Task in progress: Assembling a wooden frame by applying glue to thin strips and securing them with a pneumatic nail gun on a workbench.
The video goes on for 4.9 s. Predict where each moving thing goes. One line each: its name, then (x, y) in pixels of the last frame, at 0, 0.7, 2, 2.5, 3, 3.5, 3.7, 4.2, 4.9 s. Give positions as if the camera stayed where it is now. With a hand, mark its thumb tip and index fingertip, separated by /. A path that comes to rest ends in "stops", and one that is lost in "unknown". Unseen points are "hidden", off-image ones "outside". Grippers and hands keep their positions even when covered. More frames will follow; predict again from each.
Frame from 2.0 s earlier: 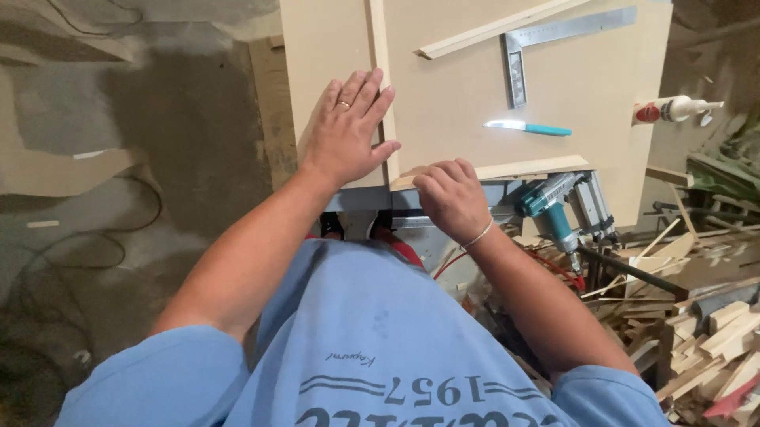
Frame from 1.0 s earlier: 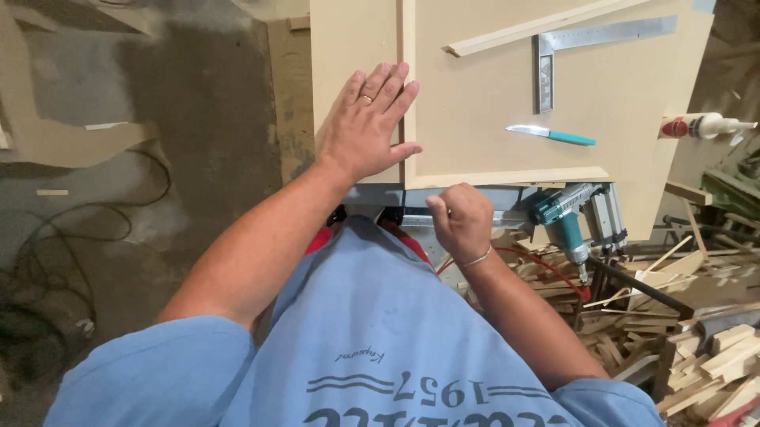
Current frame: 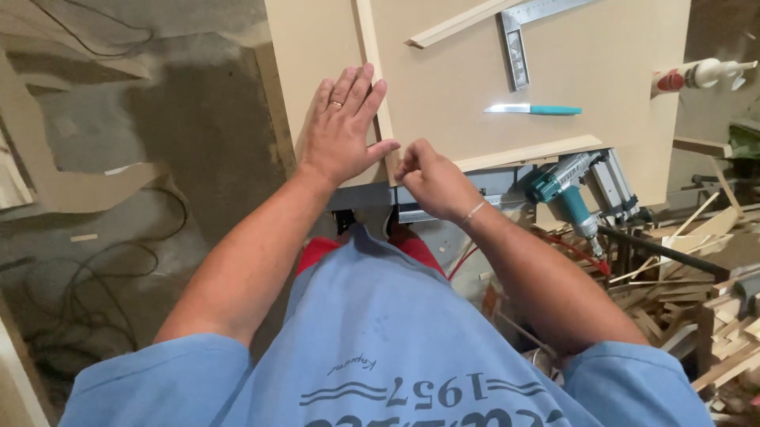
L-shaped wooden frame section: (370, 50) (370, 50) (392, 56) (364, 68) (323, 28) outside outside outside outside
long mitred wooden strip: (499, 5) (499, 5) (499, 5) outside outside (620, 80) (625, 82) (605, 92) (604, 87)
left hand: (398, 144)/(383, 81) (400, 144)/(387, 82) (437, 100)/(441, 107) (379, 137)/(358, 137) (325, 114)/(315, 122) (294, 95)/(281, 94) (294, 94)/(283, 93) (288, 77)/(277, 73) (303, 27)/(291, 22)
right hand: (409, 175)/(409, 168) (437, 190)/(437, 177) (513, 54)/(492, 51) outside (682, 46)/(685, 53) (592, 135)/(613, 129) (569, 156)/(591, 145) (536, 179)/(559, 161) (523, 175)/(545, 161)

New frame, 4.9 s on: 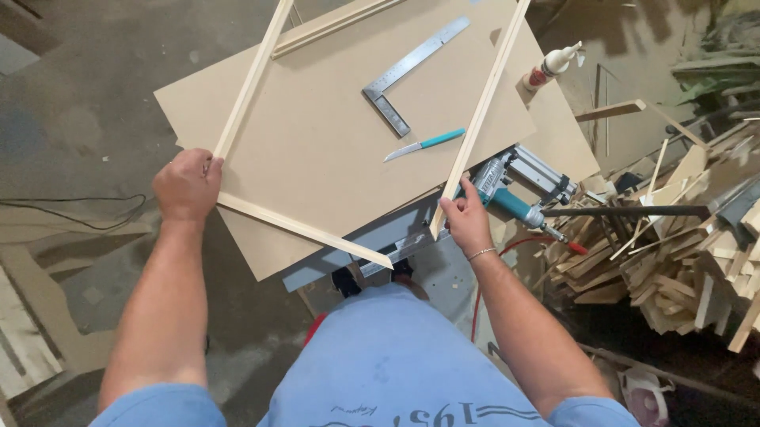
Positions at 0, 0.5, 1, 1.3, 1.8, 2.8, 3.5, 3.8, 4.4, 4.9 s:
L-shaped wooden frame section: (245, 101) (244, 90) (238, 85) (238, 74) (241, 58) (245, 64) (250, 75) (244, 81) (253, 80) (261, 81)
long mitred wooden strip: (484, 104) (487, 107) (487, 107) (487, 107) (487, 107) (470, 130) (430, 167) (426, 173) (426, 176) (418, 180)
short mitred wooden strip: (354, 17) (354, 17) (354, 17) (345, 11) (345, 48) (341, 90) stops
left hand: (219, 161)/(209, 161) (217, 141)/(201, 139) (319, 236)/(287, 212) (311, 230)/(281, 206) (300, 210)/(275, 188) (353, 237)/(348, 233) (348, 238)/(349, 233) (348, 241)/(349, 233) stops
right hand: (443, 200)/(460, 181) (458, 185)/(482, 169) (357, 74)/(349, 42) (354, 22)/(344, 27) (341, 67)/(338, 69) (405, 213)/(405, 215) (375, 231)/(373, 232) (374, 231)/(373, 233) (375, 235)/(374, 234) (372, 238)/(371, 236)

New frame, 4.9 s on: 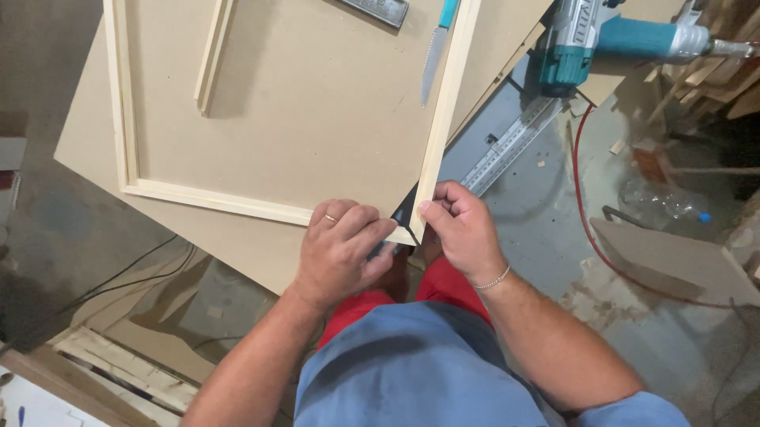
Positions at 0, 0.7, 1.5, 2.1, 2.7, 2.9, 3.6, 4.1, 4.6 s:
left hand: (394, 240)/(391, 229) (394, 239)/(390, 229) (394, 240)/(390, 231) (393, 241)/(389, 231) (393, 240)/(389, 231) (393, 241)/(389, 231) (391, 237)/(388, 226) (391, 236)/(387, 227) (380, 223)/(382, 218)

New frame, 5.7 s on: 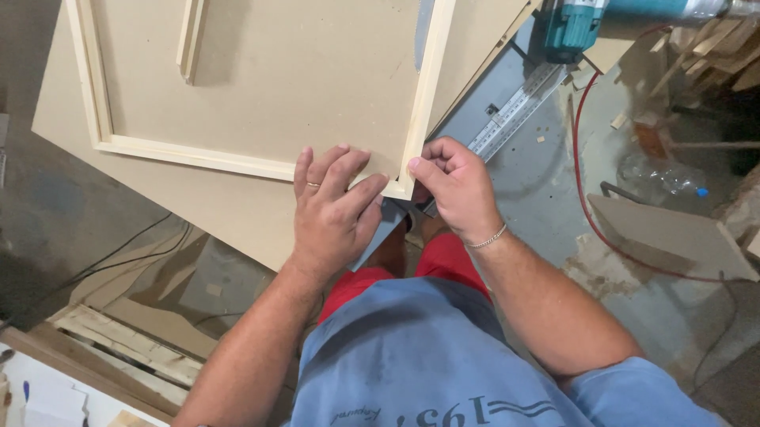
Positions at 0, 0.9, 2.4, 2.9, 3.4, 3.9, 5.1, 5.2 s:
L-shaped wooden frame section: (85, 43) (87, 44) (85, 5) outside stops
long mitred wooden strip: (436, 38) (435, 41) (444, 19) (446, 14) (444, 19) (449, 11) (452, 23) (452, 23)
teal and silver pneumatic nail gun: (591, 8) (591, 8) (591, 8) (591, 8) (591, 8) (591, 8) (644, 175) (599, 208)
left hand: (378, 192)/(383, 182) (379, 190)/(383, 180) (396, 201)/(429, 151) (403, 203)/(427, 151) (405, 203)/(427, 152) (409, 203)/(428, 153) (396, 204)/(420, 154) (400, 202)/(419, 152)
right hand: (411, 160)/(413, 162) (410, 161)/(414, 161) (414, 166)/(418, 163) (410, 171)/(417, 165) (415, 171)/(416, 169) (414, 170)/(416, 169) (607, 192)/(642, 152) (565, 221)/(559, 245)

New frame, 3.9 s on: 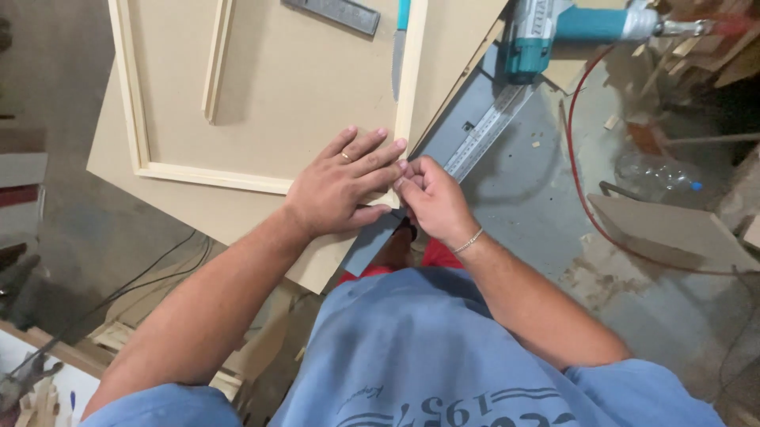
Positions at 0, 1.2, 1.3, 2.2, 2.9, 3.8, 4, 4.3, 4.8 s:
long mitred wooden strip: (413, 52) (420, 67) stops
teal and silver pneumatic nail gun: (546, 24) (592, 175) (563, 206) (481, 232) (484, 234) (480, 228) (483, 228) (483, 228) (478, 235)
right hand: (397, 182)/(400, 181) (563, 192)/(591, 155) (535, 220)/(532, 241) (472, 244)/(471, 271) (474, 245)/(473, 275) (470, 242)/(474, 270) (472, 240)/(476, 269) (473, 239)/(478, 262) (471, 241)/(471, 271)

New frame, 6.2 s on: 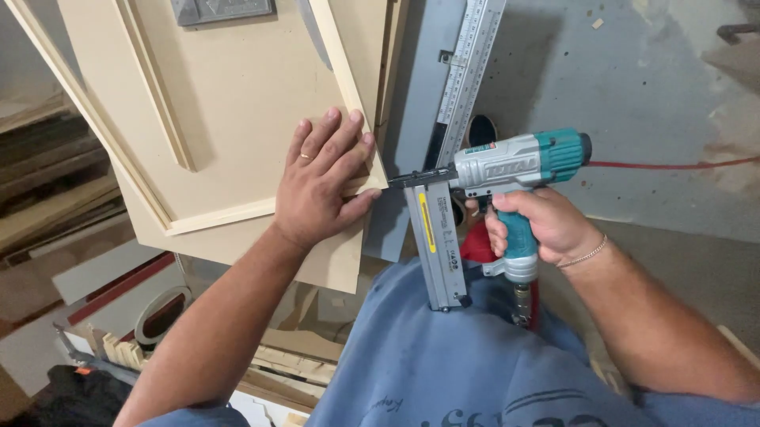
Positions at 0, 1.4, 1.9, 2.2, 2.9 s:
teal and silver pneumatic nail gun: (503, 180) (505, 184) (613, 116) outside outside
left hand: (385, 191)/(375, 136) (377, 196)/(376, 137) (373, 194)/(364, 135) (373, 198)/(361, 134) (386, 196)/(328, 123)
right hand: (490, 198)/(501, 237) (494, 205)/(499, 232) (587, 168)/(587, 185) outside outside

